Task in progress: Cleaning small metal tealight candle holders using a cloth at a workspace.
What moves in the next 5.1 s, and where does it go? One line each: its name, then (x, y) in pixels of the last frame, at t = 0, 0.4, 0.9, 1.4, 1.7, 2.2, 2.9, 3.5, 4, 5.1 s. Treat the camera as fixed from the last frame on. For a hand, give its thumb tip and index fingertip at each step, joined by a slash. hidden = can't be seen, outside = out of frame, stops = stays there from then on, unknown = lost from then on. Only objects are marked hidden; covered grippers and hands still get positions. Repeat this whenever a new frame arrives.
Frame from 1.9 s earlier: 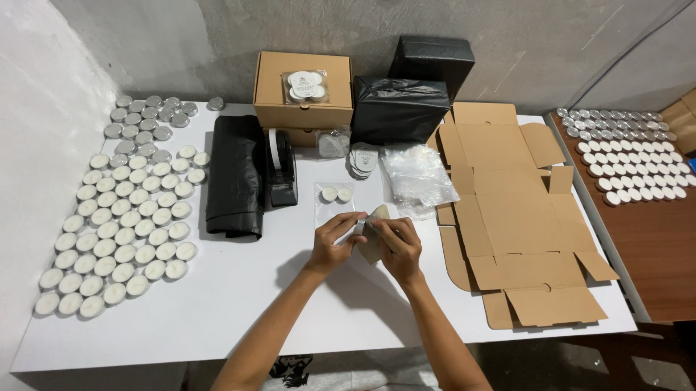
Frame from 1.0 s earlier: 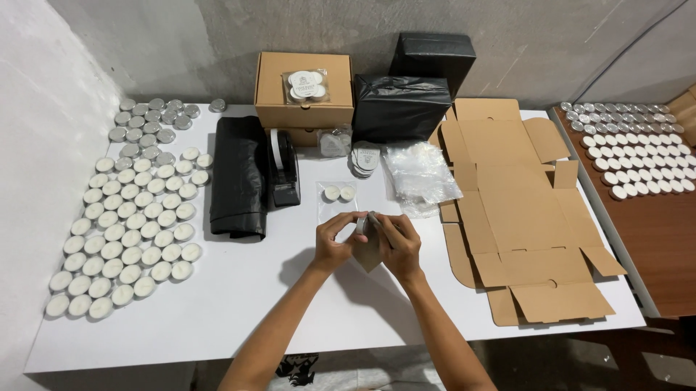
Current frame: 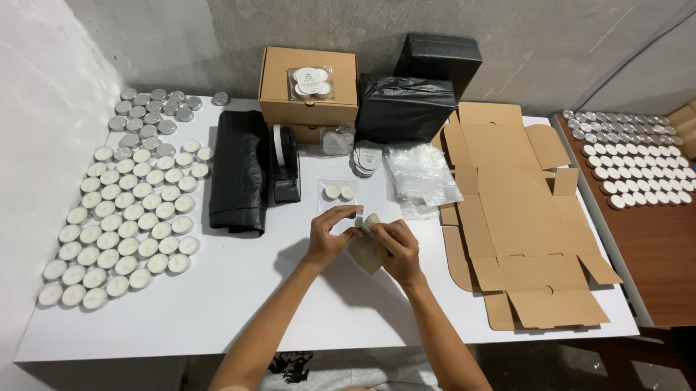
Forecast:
beige cleaning cloth: (368, 245) (376, 238) (379, 236) (376, 247) (379, 247) (377, 251) (394, 214) (394, 214) (387, 222) (390, 220)
left hand: (366, 230)/(361, 209) (368, 233)/(365, 211) (374, 240)/(370, 215) (370, 236)/(368, 213) (372, 237)/(370, 215) (371, 234)/(368, 213) (375, 239)/(373, 219) (375, 238)/(371, 219) (371, 230)/(365, 209) (365, 227)/(355, 215)
right hand: (375, 230)/(369, 225) (378, 228)/(371, 226) (387, 221)/(380, 217) (379, 225)/(375, 221) (380, 224)/(377, 218) (378, 231)/(375, 226) (381, 219)/(383, 229) (378, 224)/(383, 234) (375, 227)/(381, 244) (376, 225)/(382, 240)

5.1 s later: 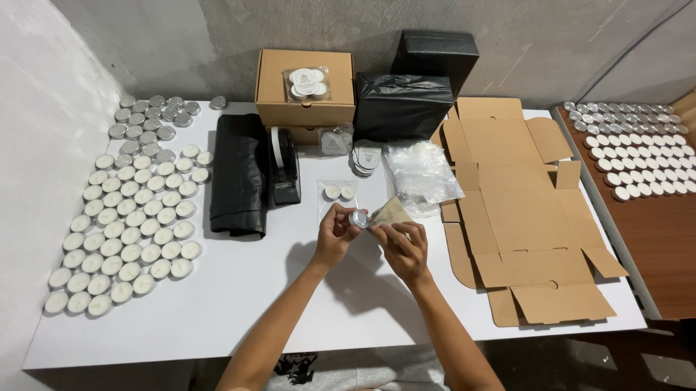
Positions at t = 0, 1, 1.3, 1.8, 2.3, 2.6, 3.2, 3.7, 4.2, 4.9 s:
tealight candle in metal cup: (359, 218) (372, 230) (370, 227) (368, 226) (368, 226) (361, 220) (362, 219) (373, 229) (373, 230) (367, 225)
beige cleaning cloth: (390, 219) (395, 218) (395, 215) (382, 237) (394, 211) (382, 230) (387, 225) (392, 222) (394, 219) (384, 232)
left hand: (365, 228)/(356, 215) (377, 244)/(374, 219) (375, 239)/(371, 219) (373, 236)/(367, 218) (371, 237)/(370, 218) (366, 230)/(359, 212) (366, 227)/(355, 215) (375, 239)/(373, 222) (375, 240)/(370, 221) (369, 231)/(370, 215)
right hand: (377, 226)/(382, 240) (384, 218)/(383, 227) (383, 219)/(388, 234) (384, 221)/(378, 218) (377, 221)/(382, 234) (374, 230)/(375, 238) (382, 224)/(378, 225) (388, 223)/(382, 220) (386, 222)/(383, 230) (379, 232)/(377, 231)

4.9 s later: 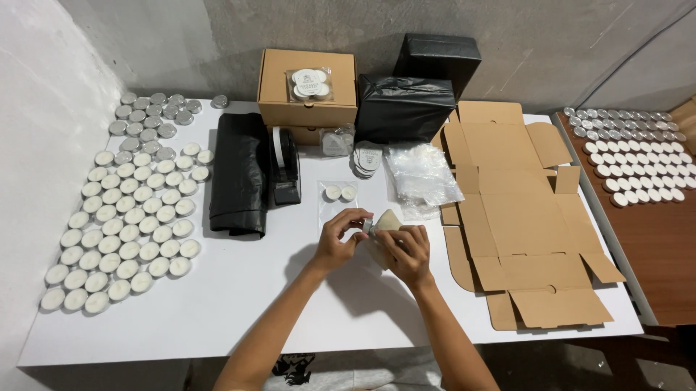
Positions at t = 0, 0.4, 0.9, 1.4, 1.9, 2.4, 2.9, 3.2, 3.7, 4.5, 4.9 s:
beige cleaning cloth: (385, 234) (381, 243) (380, 241) (381, 240) (382, 238) (398, 215) (398, 212) (401, 213) (384, 234) (388, 229) (392, 225)
left hand: (370, 232)/(371, 216) (371, 236)/(372, 218) (369, 234)/(370, 216) (368, 234)/(370, 217) (370, 236)/(370, 217) (368, 232)/(371, 214) (369, 236)/(370, 220) (372, 239)/(372, 222) (363, 236)/(366, 216) (367, 231)/(355, 217) (365, 229)/(361, 212)

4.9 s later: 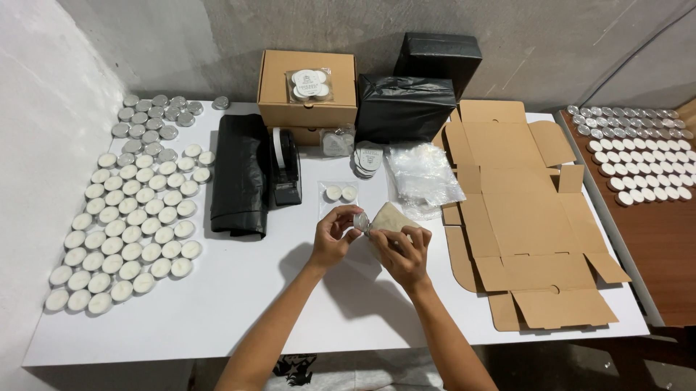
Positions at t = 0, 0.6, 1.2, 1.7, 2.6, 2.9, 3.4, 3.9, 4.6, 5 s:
beige cleaning cloth: (391, 226) (388, 228) (395, 222) (390, 226) (399, 216) (402, 213) (396, 221) (385, 232) (392, 225) (387, 232)
left hand: (364, 230)/(360, 212) (366, 234)/(365, 216) (370, 237)/(369, 219) (366, 234)/(367, 217) (369, 236)/(371, 219) (371, 238)/(371, 221) (367, 236)/(370, 219) (362, 226)/(358, 209) (366, 230)/(359, 214) (364, 229)/(356, 216)
right hand: (375, 232)/(373, 234) (379, 228)/(375, 228) (383, 223)/(380, 224) (378, 228)/(378, 233) (381, 226)/(381, 234) (379, 225)/(383, 235) (384, 222)/(382, 222) (372, 234)/(370, 235) (372, 231)/(374, 240) (371, 234)/(370, 233)

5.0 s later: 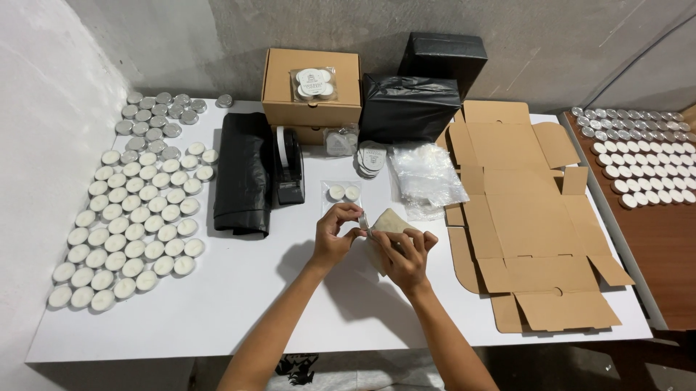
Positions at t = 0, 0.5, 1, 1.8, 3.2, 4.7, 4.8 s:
beige cleaning cloth: (390, 232) (404, 220) (394, 227) (395, 224) (395, 232) (420, 257) (419, 257)
left hand: (368, 228)/(360, 215) (374, 236)/(371, 218) (372, 237)/(370, 218) (367, 225)/(369, 212) (365, 226)/(366, 211) (354, 220)/(356, 205) (353, 219)/(355, 205)
right hand: (375, 234)/(374, 233) (381, 229)/(388, 240) (383, 230)/(382, 229) (372, 239)/(377, 248) (396, 231)/(394, 224) (420, 244)/(435, 231) (422, 244)/(435, 230)

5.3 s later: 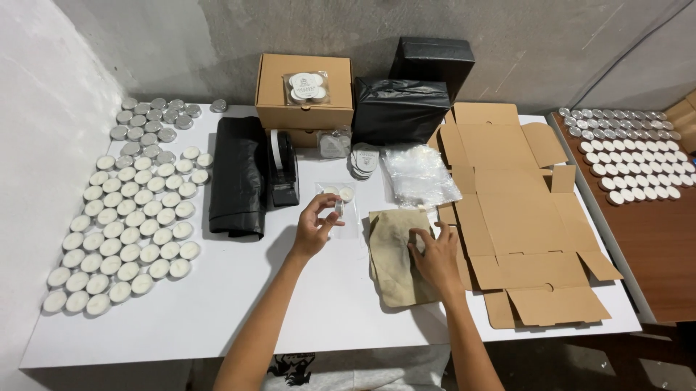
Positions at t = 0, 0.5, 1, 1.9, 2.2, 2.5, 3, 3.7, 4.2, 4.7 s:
tealight candle in metal cup: (338, 207) (334, 214) (333, 223) (352, 227) (354, 225) (357, 224) (349, 229) (348, 227) (346, 227) (340, 223)
left hand: (338, 212)/(338, 199) (340, 220)/(338, 206) (336, 231)/(336, 213) (338, 246)/(331, 222) (332, 232)/(327, 232) (333, 238)/(328, 230) (337, 224)/(333, 222) (336, 221)/(337, 218) (343, 223)/(341, 220) (338, 238)/(330, 224)
right hand: (409, 246)/(414, 233) (397, 255)/(394, 226) (394, 253)/(393, 223) (348, 238)/(350, 218) (350, 233)/(351, 216) (351, 230)/(353, 215) (343, 235)/(342, 223) (344, 233)/(345, 224) (344, 235)/(349, 227) (345, 237)/(348, 233)

